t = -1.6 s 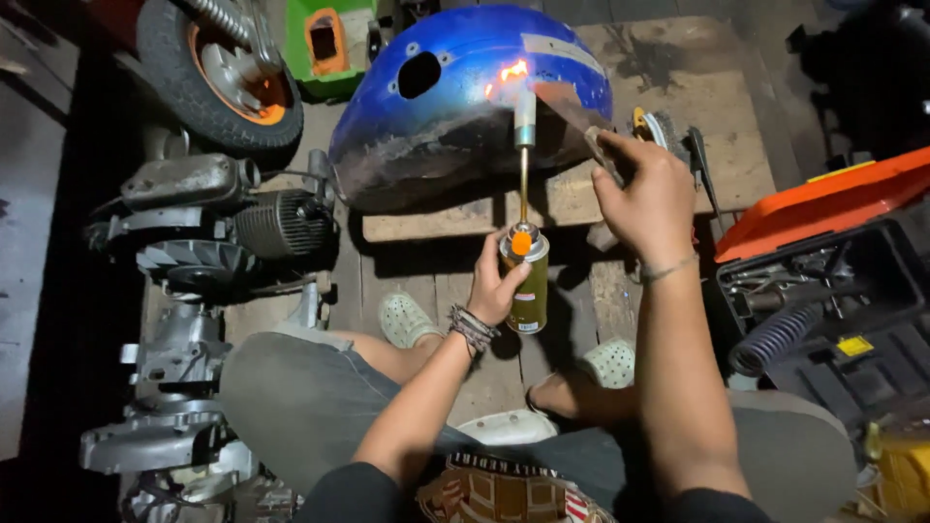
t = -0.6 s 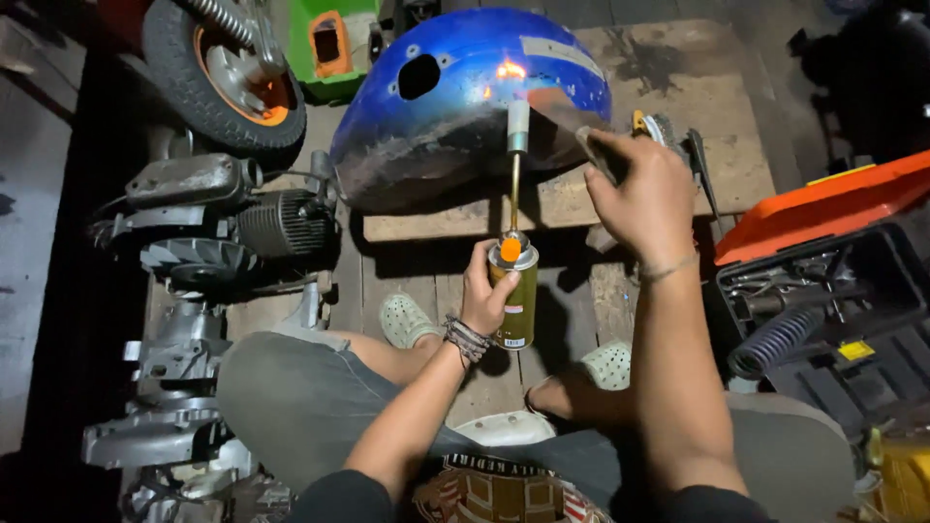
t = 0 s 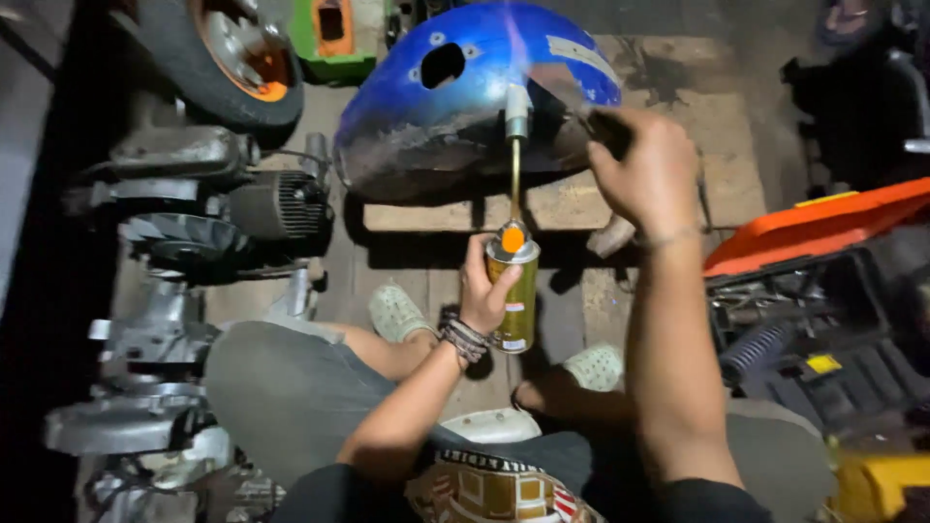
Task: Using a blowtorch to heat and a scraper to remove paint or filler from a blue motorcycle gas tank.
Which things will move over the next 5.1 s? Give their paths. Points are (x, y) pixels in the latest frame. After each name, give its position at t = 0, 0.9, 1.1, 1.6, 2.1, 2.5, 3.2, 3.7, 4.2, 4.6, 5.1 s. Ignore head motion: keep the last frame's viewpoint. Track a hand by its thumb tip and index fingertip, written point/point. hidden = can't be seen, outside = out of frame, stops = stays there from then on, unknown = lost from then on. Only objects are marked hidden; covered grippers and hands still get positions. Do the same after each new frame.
blowtorch with green gas canister: (513, 256) (510, 252) (512, 252) (520, 264) (523, 269) (524, 267) (524, 254) (533, 248) (529, 253) (523, 286) (520, 286)
wide metal scraper: (578, 106) (583, 121) (587, 117) (600, 117) (599, 117) (606, 128) (649, 192) (624, 201) stops
left hand: (522, 264)/(506, 239) (513, 265)/(502, 234) (514, 262)/(502, 231) (529, 275)/(515, 252) (531, 280)/(517, 256) (527, 279)/(515, 252) (533, 269)/(519, 232) (537, 263)/(526, 218) (531, 268)/(524, 221) (527, 297)/(517, 259) (525, 296)/(513, 262)
right hand: (597, 150)/(603, 121) (603, 168)/(605, 128) (607, 164)/(611, 126) (612, 167)/(617, 135) (611, 165)/(617, 137) (615, 171)/(620, 132) (612, 226)/(648, 208) (605, 222)/(605, 210) (600, 217)/(578, 193) (589, 242)/(581, 223) (570, 238)/(586, 234)

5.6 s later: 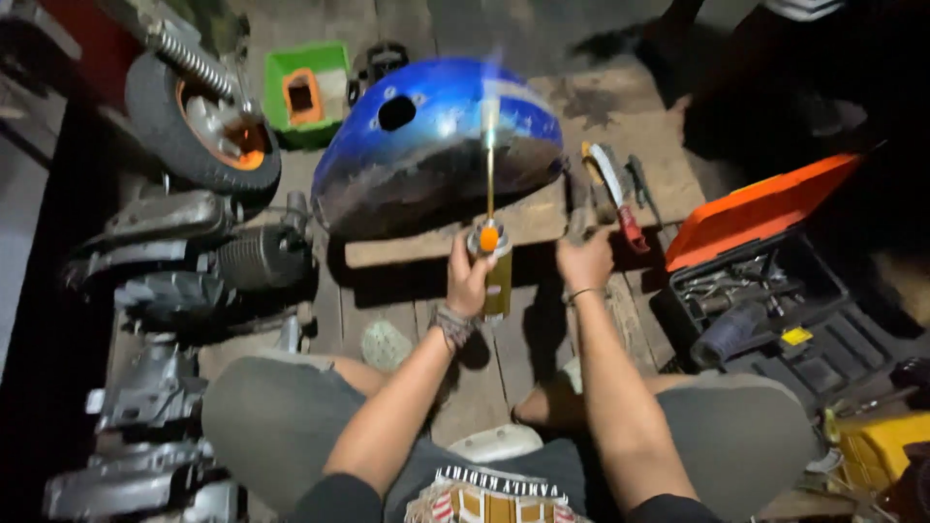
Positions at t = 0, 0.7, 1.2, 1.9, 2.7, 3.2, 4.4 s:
blowtorch with green gas canister: (491, 245) (479, 226) (478, 211) (473, 208) (466, 208) (461, 210) (470, 223)
wide metal scraper: (580, 206) (573, 134) (576, 108) (567, 95) (539, 80) (538, 88) (556, 80)
left hand: (492, 260)/(485, 234) (478, 221)/(479, 210) (474, 210)/(476, 202) (469, 210)/(472, 204) (451, 208)/(465, 205) (446, 206)/(459, 202) (462, 223)/(467, 220)
right hand: (567, 236)/(588, 235) (608, 153)/(616, 141) (610, 131)/(610, 118) (601, 117)/(612, 103) (579, 93)/(594, 76) (576, 99)/(589, 85) (590, 99)/(608, 85)

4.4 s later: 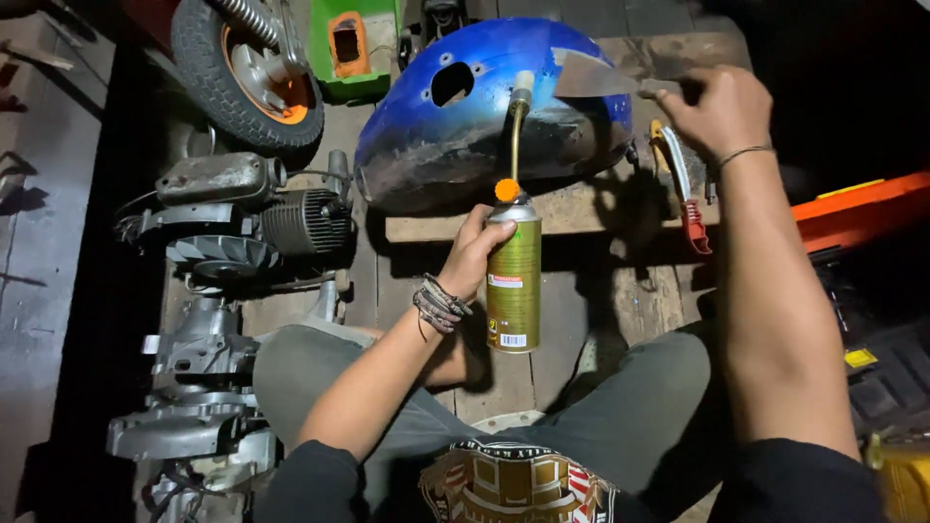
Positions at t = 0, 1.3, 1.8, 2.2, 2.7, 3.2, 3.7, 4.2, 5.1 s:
blowtorch with green gas canister: (513, 227) (523, 265) (524, 266) (524, 265) (525, 266) (522, 264) (517, 264) stops
wide metal scraper: (628, 84) (608, 100) (615, 76) (581, 42) (609, 58) (625, 80) (598, 110) (597, 116) (610, 116)
left hand: (505, 227)/(511, 222) (525, 276)/(510, 246) (525, 278)/(512, 246) (526, 278)/(512, 248) (526, 278)/(512, 247) (523, 278)/(509, 247) (517, 277)/(504, 248) stops
right hand: (661, 95)/(684, 80) (649, 108)/(668, 87) (650, 75)/(679, 48) (625, 31)/outside (653, 57)/(673, 4) (662, 82)/(691, 51) (642, 118)/(669, 89) (629, 129)/(657, 105) (643, 123)/(672, 102)

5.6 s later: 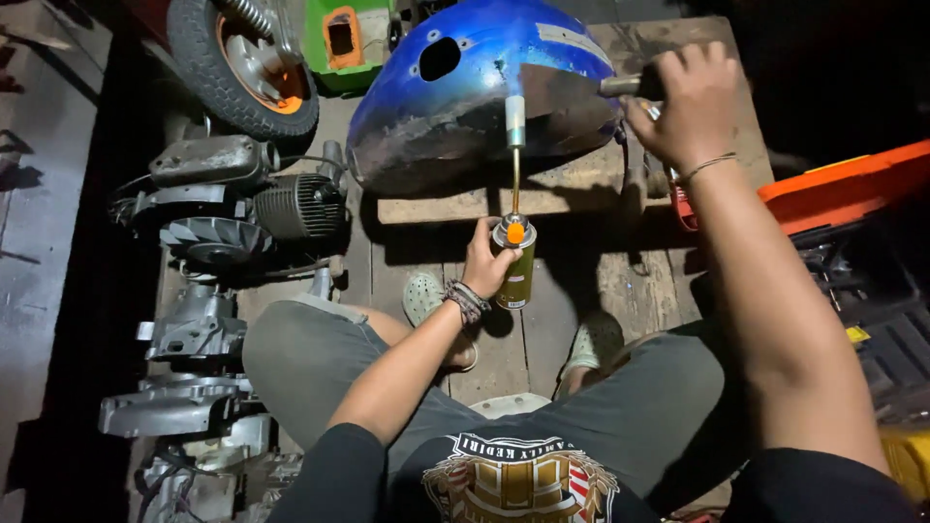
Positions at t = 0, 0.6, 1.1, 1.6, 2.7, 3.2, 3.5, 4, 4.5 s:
wide metal scraper: (596, 89) (624, 89) (606, 90) (593, 70) (601, 59) (588, 62) (588, 54) (597, 47) (613, 58)
right hand: (639, 95)/(667, 65) (655, 104)/(687, 75) (643, 101)/(674, 71) (631, 74)/(660, 49) (640, 61)/(671, 28) (625, 60)/(667, 27) (626, 56)/(660, 38) (635, 50)/(667, 24) (656, 50)/(681, 24)

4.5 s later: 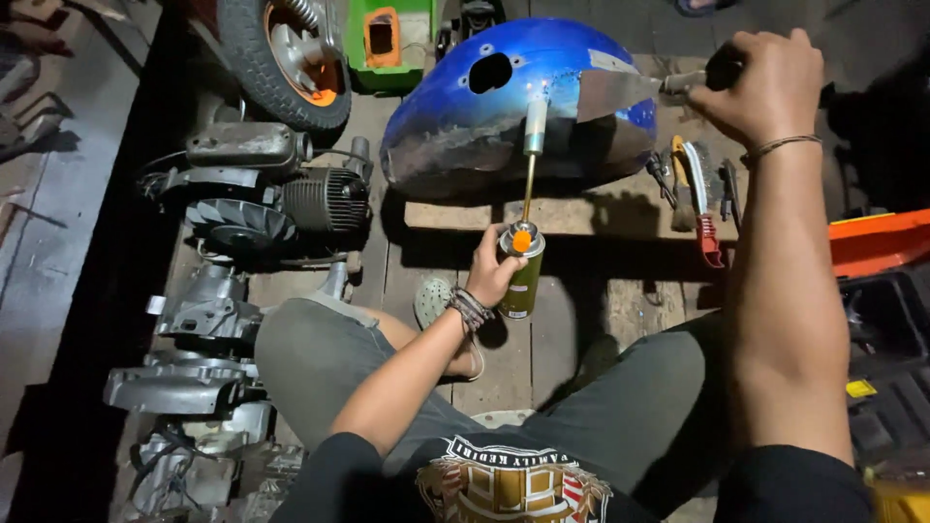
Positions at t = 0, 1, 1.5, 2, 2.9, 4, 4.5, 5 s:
wide metal scraper: (654, 87) (639, 82) (652, 74) (630, 60) (651, 60) (640, 72) (632, 83) (652, 85)
left hand: (519, 258)/(513, 227) (512, 254)/(511, 225) (513, 254)/(513, 225) (521, 268)/(519, 239) (523, 272)/(520, 245) (517, 272)/(515, 244) stops
right hand: (698, 83)/(726, 61) (666, 84)/(706, 64) (692, 76)/(726, 44) (673, 66)/(709, 36) (686, 63)/(724, 20) (683, 75)/(714, 43) (668, 87)/(698, 66) (689, 92)/(720, 66)

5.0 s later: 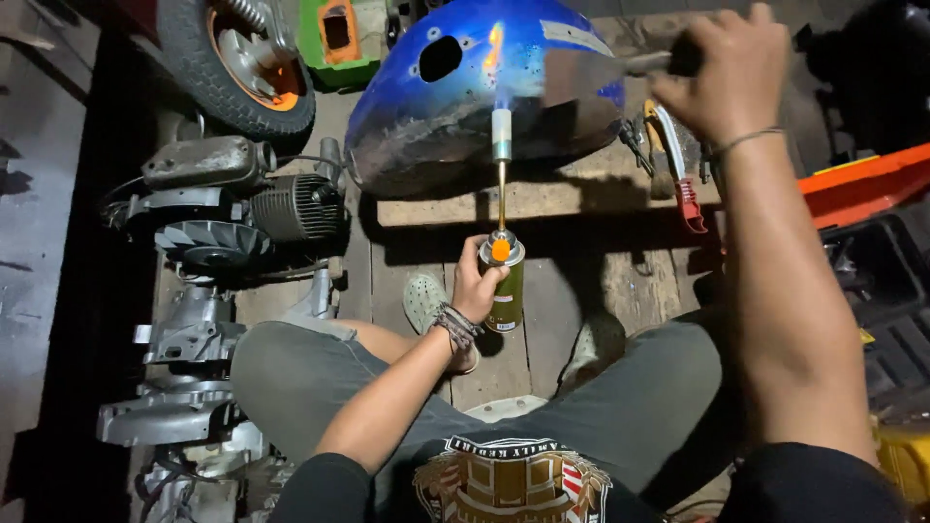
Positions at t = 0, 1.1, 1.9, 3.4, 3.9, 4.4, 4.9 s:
wide metal scraper: (619, 68) (631, 74) (591, 78) (610, 64) (633, 60) (602, 57) (619, 52)
right hand: (658, 72)/(687, 42) (659, 81)/(692, 43) (632, 78)/(659, 50) (656, 63)/(680, 35) (665, 60)/(688, 31) (643, 62)/(676, 27) (654, 58)/(684, 27)

